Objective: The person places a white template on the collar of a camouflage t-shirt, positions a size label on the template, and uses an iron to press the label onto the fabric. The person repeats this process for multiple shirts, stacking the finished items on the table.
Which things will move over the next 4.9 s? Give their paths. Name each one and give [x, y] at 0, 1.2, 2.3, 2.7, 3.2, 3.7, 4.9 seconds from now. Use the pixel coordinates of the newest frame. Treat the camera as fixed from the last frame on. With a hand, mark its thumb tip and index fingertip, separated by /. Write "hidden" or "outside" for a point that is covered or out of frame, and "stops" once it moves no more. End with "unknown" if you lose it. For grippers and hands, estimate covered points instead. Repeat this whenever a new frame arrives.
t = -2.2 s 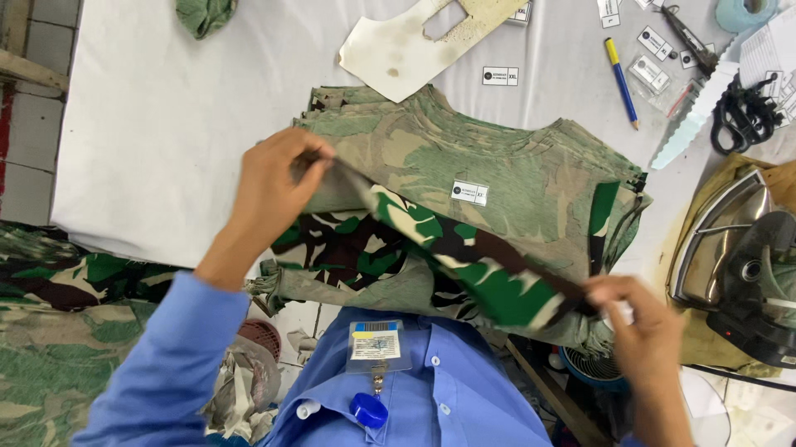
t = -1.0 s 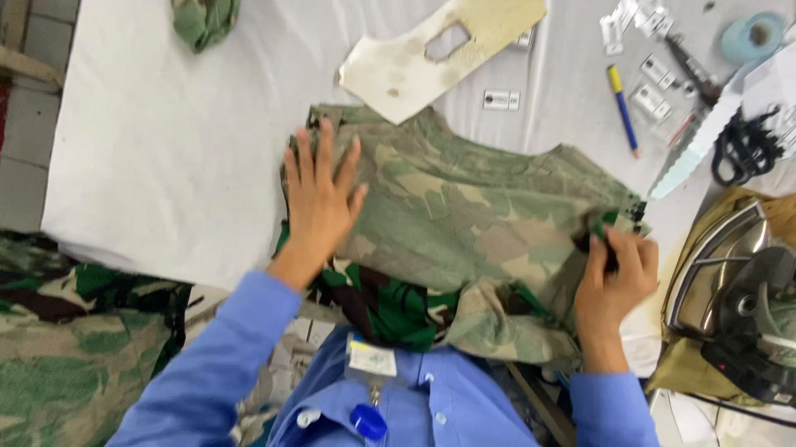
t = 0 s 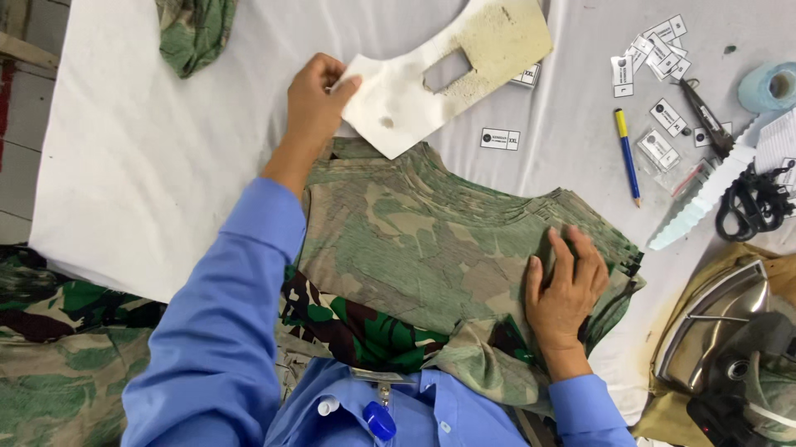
white collar template with cutout: [445, 73] [444, 255] stops
steam iron: [730, 348] [730, 348] [730, 348] [730, 348] [730, 348] [739, 353] [511, 296]
white XXL size label: [500, 139] [500, 139] [529, 268] [458, 260] [435, 253] stops
left hand: [356, 83]/[345, 82] [428, 270]/[423, 230] [431, 272]/[426, 237] [430, 273]/[421, 232] [423, 275]/[415, 232] [417, 283]/[426, 248] [387, 243]/[370, 201]
right hand: [538, 255]/[551, 234] [548, 240]/[571, 231] [523, 263]/[528, 269] [459, 269]/[468, 264] [743, 320]/[772, 328] [787, 335]/[783, 342] [482, 329]/[509, 298]

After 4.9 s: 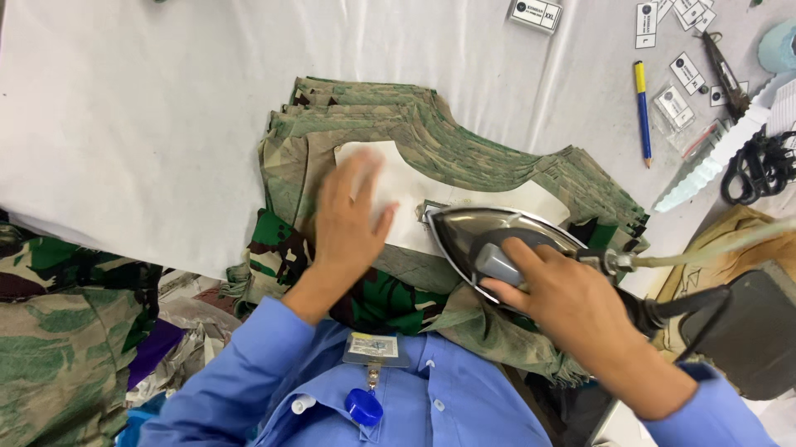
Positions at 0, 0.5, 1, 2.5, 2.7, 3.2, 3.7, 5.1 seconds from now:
white collar template with cutout: [442, 209] [451, 221] [499, 93] stops
steam iron: [522, 258] [722, 324] [720, 314] stops
camouflage shirt panel: hidden hidden [465, 308] [446, 236] [446, 236] [440, 253] [456, 233] [451, 225]
left hand: [392, 202]/[376, 155] [354, 168]/[355, 165] [354, 307]/[338, 266] [384, 202]/[376, 179] [393, 286]/[397, 276] [375, 319]/[376, 298] [393, 256]/[388, 187] [413, 244]/[405, 156]
right hand: [490, 292]/[518, 260] [772, 324]/[779, 323] [610, 300]/[612, 298] [550, 352]/[529, 350] [509, 328]/[498, 327] [519, 272]/[523, 270] [614, 306]/[621, 306] [508, 233]/[538, 197]

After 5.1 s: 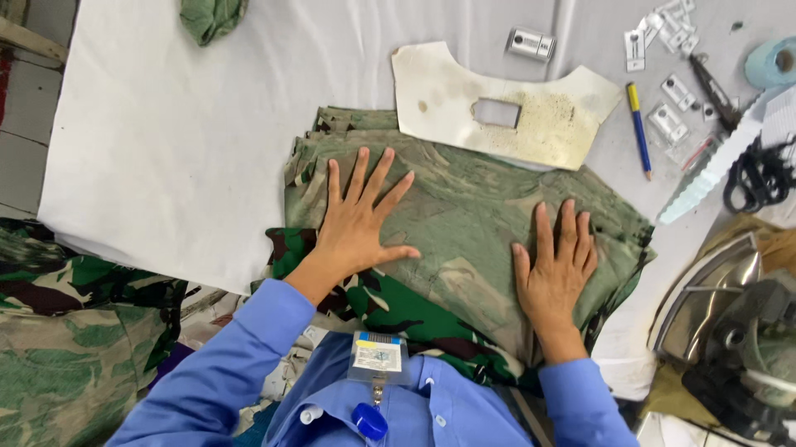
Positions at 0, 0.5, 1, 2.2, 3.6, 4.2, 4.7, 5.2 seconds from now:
white collar template with cutout: [500, 113] [499, 114] [457, 242] [454, 233] stops
white XXL size label: hidden hidden hidden hidden [544, 120] [539, 233] [523, 235] [521, 237]
left hand: [424, 255]/[415, 174] [406, 51]/[392, 51] [359, 200]/[359, 195] [443, 244]/[439, 199] [441, 246]/[435, 202] [441, 247]/[436, 206] [434, 248]/[427, 203] [433, 245]/[432, 204]
right hand: [514, 245]/[540, 209] [515, 242]/[540, 205] [600, 270]/[570, 245] [553, 83]/[565, 52] [555, 110]/[549, 114] [560, 235]/[560, 226] [537, 238]/[535, 242] [536, 237]/[532, 243]

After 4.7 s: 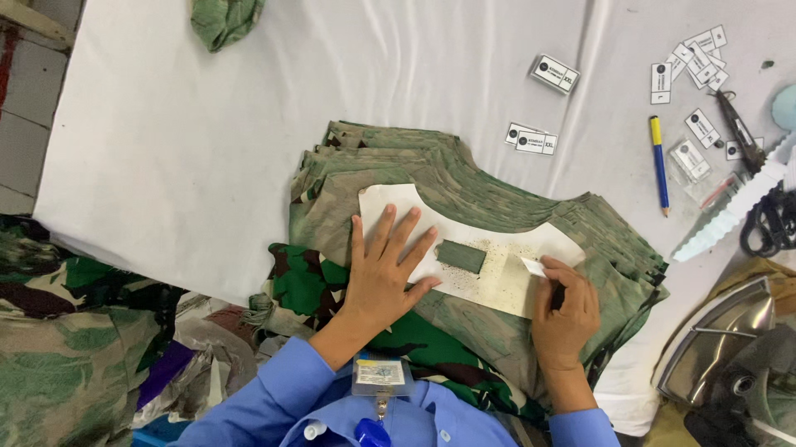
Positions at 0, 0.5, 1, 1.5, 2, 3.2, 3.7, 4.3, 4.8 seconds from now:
white collar template with cutout: [463, 257] [463, 257] [463, 257] [463, 257] [463, 257] [467, 256] [485, 177] [534, 63] [534, 63]
steam iron: [731, 363] [731, 363] [731, 363] [731, 363] [737, 377] [705, 384] [744, 378] stops
white XXL size label: [534, 266] [532, 267] [462, 259] stops
camouflage shirt panel: hidden hidden hidden hidden hidden hidden [395, 339] [439, 298] [482, 345]
left hand: [441, 275]/[437, 230] [441, 272]/[442, 231] [440, 277]/[442, 237] [431, 284]/[444, 245] [430, 282]/[441, 249] [381, 207]/[377, 195] [338, 156]/[341, 143] [350, 291]/[351, 285] [307, 292]/[318, 287]
right hand: [549, 271]/[547, 275] [547, 270]/[543, 276] [477, 269]/[479, 261] unknown

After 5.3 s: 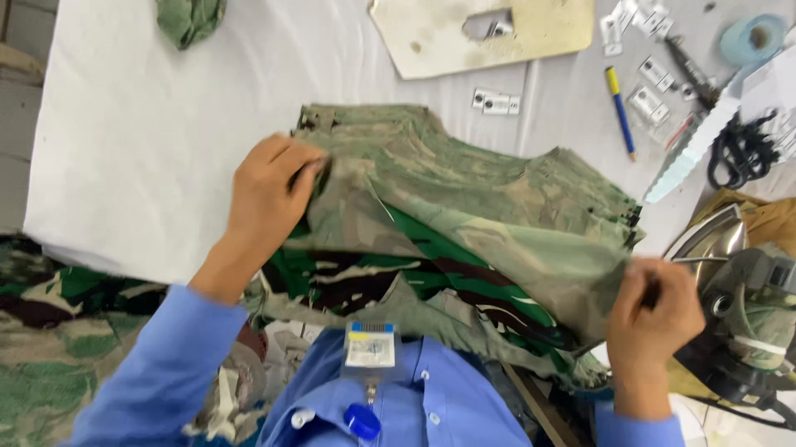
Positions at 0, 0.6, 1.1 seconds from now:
camouflage shirt panel: [460, 242] [440, 239] [444, 232]
left hand: [311, 161]/[321, 158] [339, 159]/[340, 154] [403, 242]/[375, 157]
right hand: [647, 264]/[636, 266] [448, 306]/[455, 318] [507, 229]/[532, 184]

